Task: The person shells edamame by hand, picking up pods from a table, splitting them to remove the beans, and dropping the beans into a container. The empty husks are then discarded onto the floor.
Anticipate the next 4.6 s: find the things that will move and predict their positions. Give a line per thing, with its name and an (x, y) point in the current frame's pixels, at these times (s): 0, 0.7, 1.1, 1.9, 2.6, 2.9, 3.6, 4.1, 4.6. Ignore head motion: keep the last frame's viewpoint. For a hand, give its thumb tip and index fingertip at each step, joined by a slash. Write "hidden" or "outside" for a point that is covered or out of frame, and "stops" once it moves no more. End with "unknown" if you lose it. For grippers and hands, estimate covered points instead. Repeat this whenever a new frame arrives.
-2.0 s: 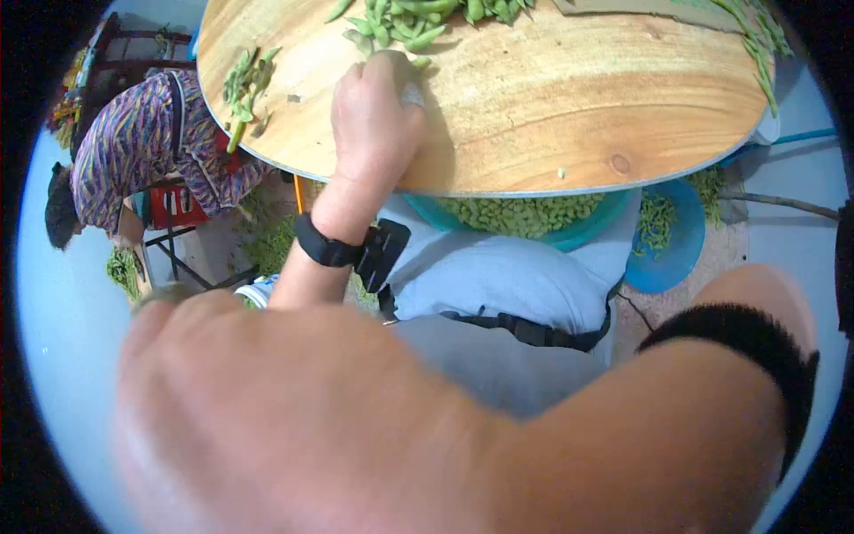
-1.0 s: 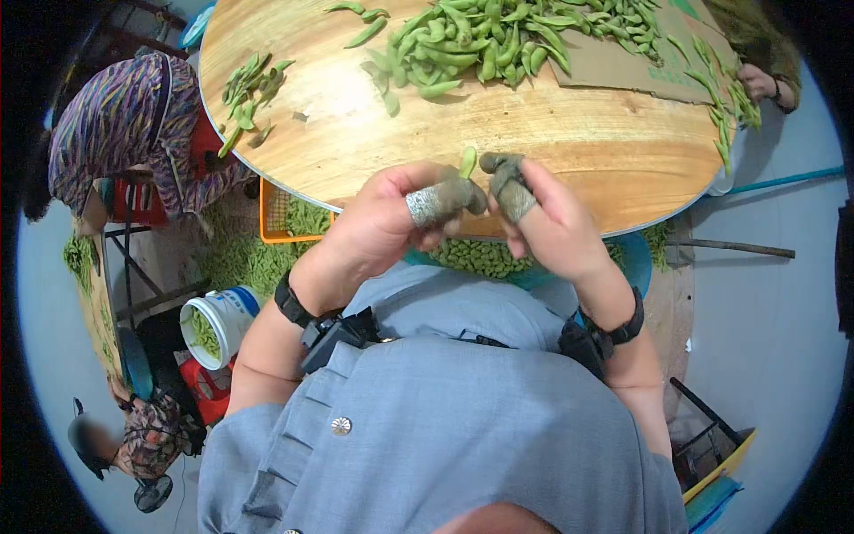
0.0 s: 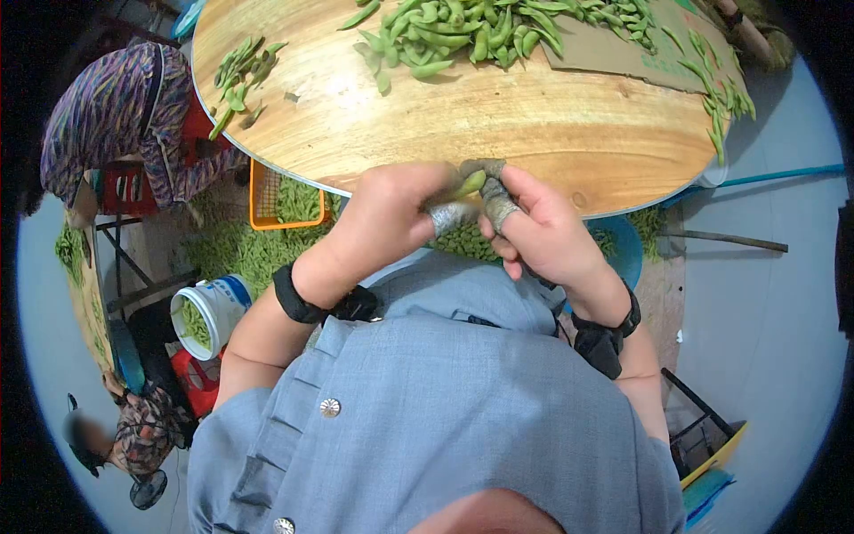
small dark knife: (495, 191) (523, 184) (505, 162) (469, 121) (465, 175) (466, 174) (486, 179) (514, 205) hidden
green edamame pod: (467, 184) (475, 181) (473, 201) hidden hidden hidden hidden hidden hidden
green edamame pod: (431, 68) (431, 68) (431, 68) (425, 123) (432, 156) (440, 162) (458, 160) (482, 204) (346, 272)
left hand: (455, 204)/(456, 189) (446, 199)/(465, 191) (440, 220)/(465, 196) (355, 250)/(364, 233) (424, 185)/(438, 176) (420, 181)/(428, 168) (443, 189)/(438, 173) (433, 231)/(459, 214) (313, 272)/(329, 264)
right hand: (496, 212)/(466, 176) (499, 192)/(493, 168) (506, 250)/(505, 227) (449, 140)/(467, 137) (466, 200)/(445, 170) (463, 195)/(436, 164) (481, 199)/(457, 161) (489, 219)/(497, 183) (423, 219)/(413, 197)

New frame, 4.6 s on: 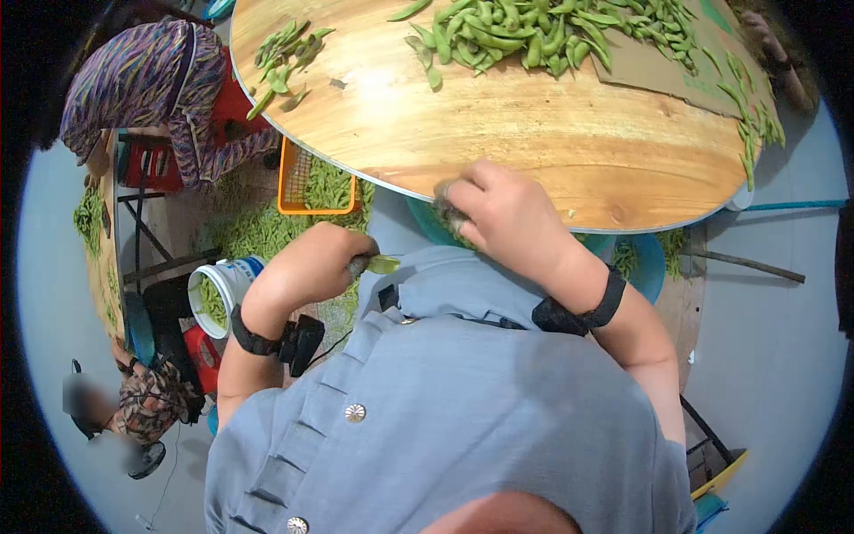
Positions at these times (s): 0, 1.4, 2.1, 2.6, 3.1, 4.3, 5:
small dark knife: hidden (568, 132) (557, 192) (566, 207) (581, 217) (579, 219) (531, 167)
green edamame pod: hidden (530, 120) (537, 174) (536, 182) (539, 225) (531, 212) hidden
green edamame pod: hidden (532, 155) (532, 155) (532, 155) (532, 155) (532, 155) (505, 163)
left hand: (349, 262)/(365, 255) (517, 147)/(524, 135) (521, 187)/(527, 187) (502, 198)/(521, 180) (526, 233)/(523, 241) (505, 228)/(512, 223) (420, 226)/(414, 208)
right hand: (467, 218)/(460, 195) (557, 146)/(541, 124) (561, 207)/(535, 174) (560, 225)/(537, 182) (560, 237)/(547, 211) (557, 217)/(558, 195) (529, 176)/(539, 161)

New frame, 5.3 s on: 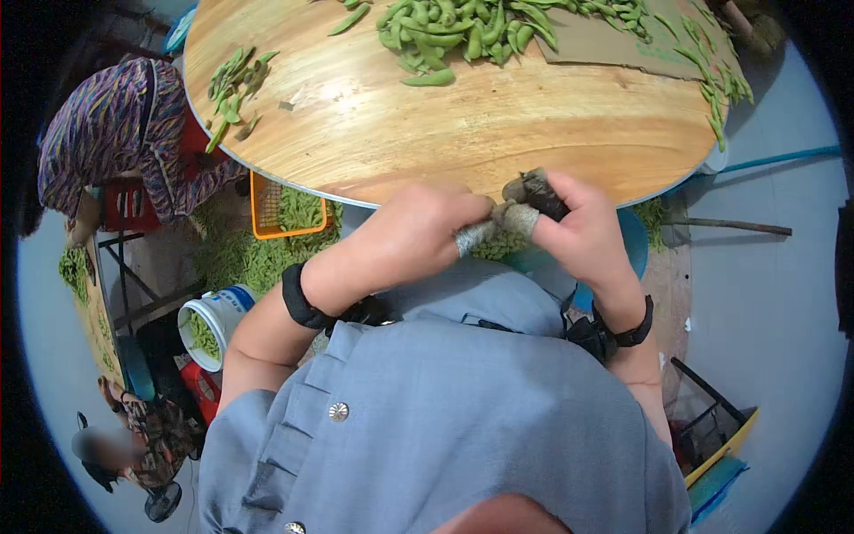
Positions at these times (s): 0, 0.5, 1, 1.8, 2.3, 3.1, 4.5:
small dark knife: (542, 194) (519, 197) (513, 187) (513, 218) (538, 183) (562, 193) (534, 187)
green edamame pod: (466, 167) (493, 179) (493, 176) (473, 166) (477, 184) hidden hidden
green edamame pod: (430, 79) (430, 79) (430, 79) (430, 79) (430, 79) (430, 79) (499, 169)
left hand: (462, 227)/(486, 213) (474, 200)/(489, 195) (443, 209)/(472, 184) (441, 188)/(449, 177) (458, 188)/(469, 192) (405, 122)/(416, 103) (481, 191)/(494, 180)
right hand: (520, 210)/(517, 197) (524, 222)/(492, 172) (510, 204)/(485, 172) (499, 186)/(473, 180) (519, 198)/(501, 174) (540, 205)/(547, 193) (533, 207)/(505, 166)

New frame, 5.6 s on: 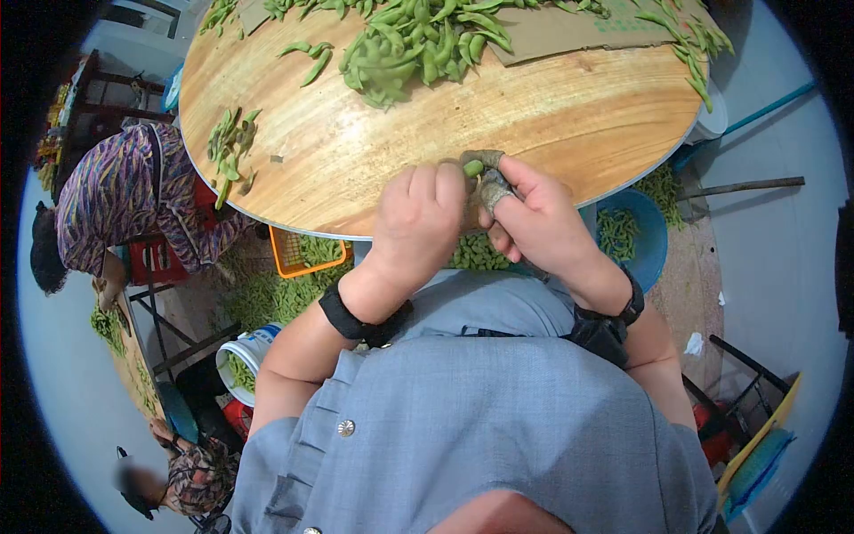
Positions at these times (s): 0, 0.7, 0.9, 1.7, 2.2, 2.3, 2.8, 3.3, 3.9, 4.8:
small dark knife: (495, 183) (501, 205) (481, 251) (530, 162) (511, 169) (506, 181) (497, 193) (486, 182) (506, 181) (425, 87)
green edamame pod: (472, 168) (469, 219) (412, 246) hidden hidden hidden hidden hidden hidden hidden
green edamame pod: hidden hidden hidden hidden (456, 160) (462, 161) (471, 188) (462, 172) (470, 194) hidden
left hand: (451, 197)/(452, 182) (442, 243)/(455, 222) (401, 266)/(403, 247) (460, 188)/(469, 161) (452, 184)/(464, 186) (451, 183)/(465, 184) (465, 212)/(467, 208) (454, 202)/(444, 187) (447, 220)/(459, 214) (368, 237)/(366, 214)
right hand: (493, 198)/(467, 172) (486, 223)/(490, 201) (476, 254)/(486, 233) (506, 180)/(501, 168) (504, 194)/(487, 172) (505, 205)/(482, 180) (498, 207)/(465, 177) (481, 202)/(458, 183) (486, 203)/(487, 192) (427, 98)/(426, 79)

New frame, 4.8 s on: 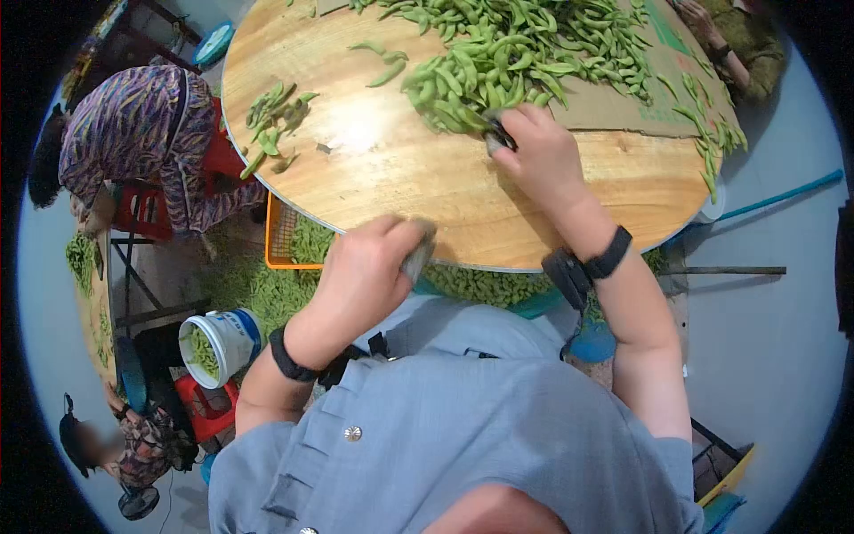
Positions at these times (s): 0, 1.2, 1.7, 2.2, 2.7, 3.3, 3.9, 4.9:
small dark knife: (499, 131) (535, 231) (525, 246) (535, 251) (524, 248) (537, 260) (514, 188) (526, 229)
green edamame pod: (476, 121) (513, 214) (506, 232) (502, 235) (502, 281) (496, 251) (354, 321) hidden
long green edamame pod: hidden (476, 128) (476, 128) (476, 128) (476, 128) (476, 128) (476, 128) (495, 204)
left hand: (421, 252)/(425, 231) (489, 237)/(498, 228) (486, 251)/(486, 233) (480, 244)/(493, 244) (483, 289)/(498, 285) (475, 259)/(489, 231) (361, 321)/(370, 306) (489, 238)/(505, 237)
right hand: (498, 141)/(502, 124) (533, 251)/(509, 216) (521, 254)/(500, 238) (527, 263)/(513, 239) (510, 271)/(529, 252) (516, 278)/(523, 260) (502, 203)/(509, 190) (522, 247)/(500, 223)

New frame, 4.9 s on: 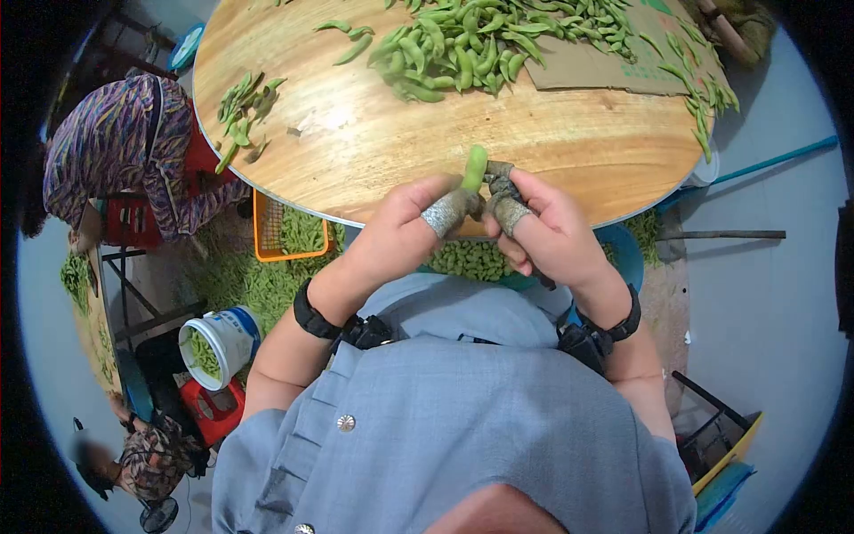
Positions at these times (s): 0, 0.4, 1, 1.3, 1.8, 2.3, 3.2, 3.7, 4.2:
small dark knife: (506, 191) (512, 197) (505, 206) (517, 208) (529, 218) (523, 220) (533, 204) (537, 190) (579, 235)
long green edamame pod: (474, 170) (480, 184) (478, 197) (474, 195) (479, 268) (472, 227) (474, 222) (464, 221) (423, 170)
left hand: (466, 203)/(484, 201) (469, 221)/(471, 209) (471, 230)/(469, 203) (461, 217)/(480, 225) (456, 251)/(486, 277) (460, 245)/(469, 249) (470, 235)/(476, 235) (471, 234)/(468, 215) (426, 165)/(459, 184)
right hand: (503, 211)/(478, 187) (511, 210)/(481, 184) (504, 213)/(477, 194) (514, 224)/(491, 204) (511, 250)/(498, 244) (500, 240)/(502, 214) (501, 221)/(493, 209) (497, 207)/(491, 205) (556, 248)/(548, 241)

